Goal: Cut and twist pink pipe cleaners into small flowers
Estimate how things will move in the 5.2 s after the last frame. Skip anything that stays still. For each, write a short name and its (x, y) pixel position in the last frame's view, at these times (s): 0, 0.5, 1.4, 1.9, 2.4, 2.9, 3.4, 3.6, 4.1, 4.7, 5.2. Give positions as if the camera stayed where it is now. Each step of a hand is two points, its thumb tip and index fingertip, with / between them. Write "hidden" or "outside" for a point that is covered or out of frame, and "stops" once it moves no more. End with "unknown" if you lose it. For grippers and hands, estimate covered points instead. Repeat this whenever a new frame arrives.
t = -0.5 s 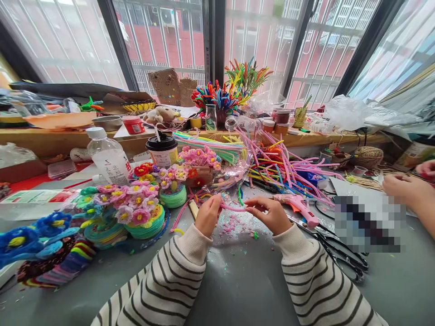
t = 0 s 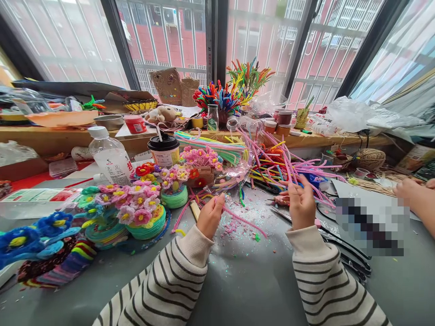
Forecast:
pink pipe cleaner: (243, 220) (239, 230) (230, 219) (231, 222) (236, 222) (231, 228) (230, 222) (232, 217) (236, 211) stops
left hand: (224, 196)/(221, 209) (225, 199)/(224, 211) (233, 203)/(231, 212) (238, 203)/(235, 209) (239, 208)/(239, 207) (239, 207)/(238, 211) (239, 205)/(237, 214) (239, 205)/(236, 216) (241, 208)/(236, 220) stops
right hand: (289, 185)/(296, 175) (235, 228)/(233, 222) (237, 217)/(235, 220) (239, 215)/(238, 215) (240, 213)/(238, 204) (237, 216)/(235, 208) (241, 216)/(235, 209) (240, 214)/(236, 211) (243, 213)/(239, 210) (242, 213)/(236, 203) (241, 215)/(233, 209)

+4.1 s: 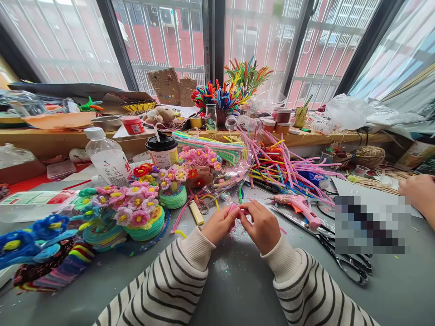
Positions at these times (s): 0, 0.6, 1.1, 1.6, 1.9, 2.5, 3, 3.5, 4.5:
left hand: (240, 207)/(236, 220) (239, 211)/(238, 219) (239, 210)/(237, 222) (238, 212)/(236, 219) (240, 213)/(239, 220) (234, 202)/(234, 223) (239, 209)/(240, 211) (238, 208)/(242, 210) (239, 211)/(241, 206)
right hand: (242, 213)/(239, 210) (241, 213)/(235, 203) (240, 215)/(233, 208) (242, 213)/(241, 198) (243, 215)/(237, 209) (242, 214)/(235, 210) (242, 214)/(243, 207) (245, 210)/(241, 210) (245, 211)/(239, 210)

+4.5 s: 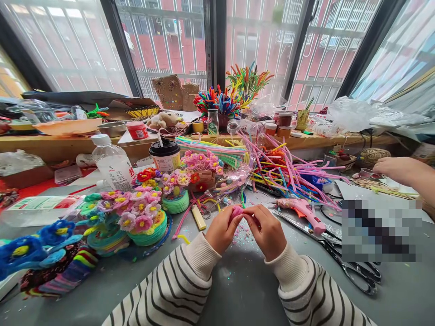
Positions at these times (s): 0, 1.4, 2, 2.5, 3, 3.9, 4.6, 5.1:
pink pipe cleaner: (237, 212) (239, 212) (241, 212) (243, 189) (248, 193) (251, 198) (254, 201) (250, 197)
small pink pipe cleaner flower: hidden hidden hidden hidden (211, 164) (211, 164) (212, 167) (250, 153)
left hand: (242, 216)/(244, 210) (239, 218)/(239, 220) (236, 216)/(238, 214) (223, 203)/(226, 216) (222, 204)/(227, 215) (226, 206)/(231, 216) (228, 208)/(232, 217) (223, 205)/(229, 215)
right hand: (248, 216)/(242, 215) (248, 219)/(237, 210) (243, 215)/(241, 215) (280, 166)/(274, 168) (219, 170)/(217, 170) (212, 169)/(213, 175) (213, 166)/(214, 169) (253, 156)/(252, 155)

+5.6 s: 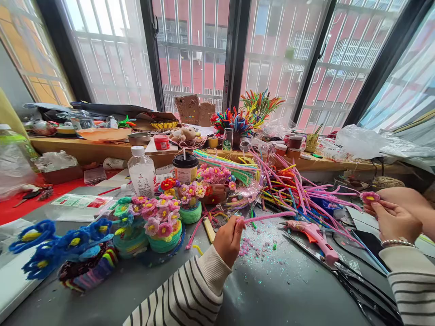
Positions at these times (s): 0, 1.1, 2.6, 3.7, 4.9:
pink pipe cleaner: (266, 217) (272, 225) (275, 227) (283, 243) (275, 230)
small pink pipe cleaner flower: (369, 197) (244, 193) (337, 213) hidden hidden
left hand: (241, 222)/(244, 231) (242, 226)/(246, 234) (244, 226)/(248, 234) (244, 233)/(248, 240) (240, 228)/(244, 236)
right hand: (368, 201)/(375, 203) (249, 191)/(248, 187) (339, 213)/(339, 212) (215, 185)/(202, 177) (207, 177)/(211, 175)

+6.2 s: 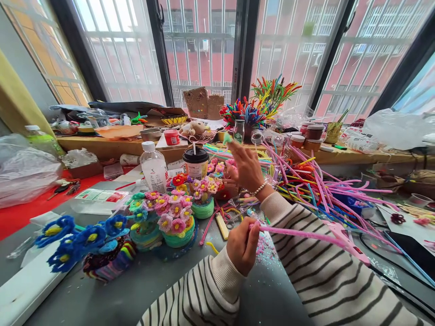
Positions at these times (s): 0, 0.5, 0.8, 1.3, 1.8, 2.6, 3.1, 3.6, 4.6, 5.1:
pink pipe cleaner: (302, 235) (295, 231) (300, 234) (302, 237) (305, 240) (303, 238) (305, 240) (304, 241) (308, 244) (310, 246)

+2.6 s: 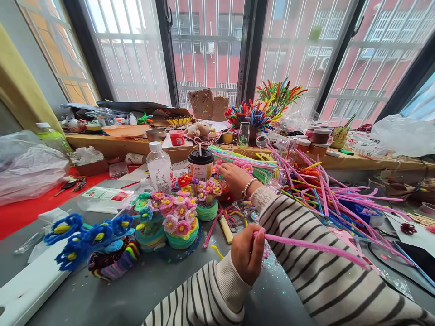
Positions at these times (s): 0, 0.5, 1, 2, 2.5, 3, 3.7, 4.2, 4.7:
pink pipe cleaner: (311, 245) (315, 247) (313, 248) (317, 251) (319, 254) (318, 252) (320, 253) stops
small pink pipe cleaner flower: hidden hidden hidden hidden hidden (238, 169) (246, 159) (237, 167) (231, 171)
left hand: (260, 234)/(265, 242) (264, 236)/(269, 242) (265, 236)/(269, 243) (265, 237)/(270, 244) (266, 238)/(271, 245) stops
right hand: (226, 179)/(216, 168) (243, 179)/(241, 168) (247, 180)/(246, 175) (252, 168)/(248, 172) (242, 170)/(240, 169) (236, 173)/(237, 167) (245, 163)/(244, 155) (237, 173)/(235, 164) (234, 172)/(233, 164)

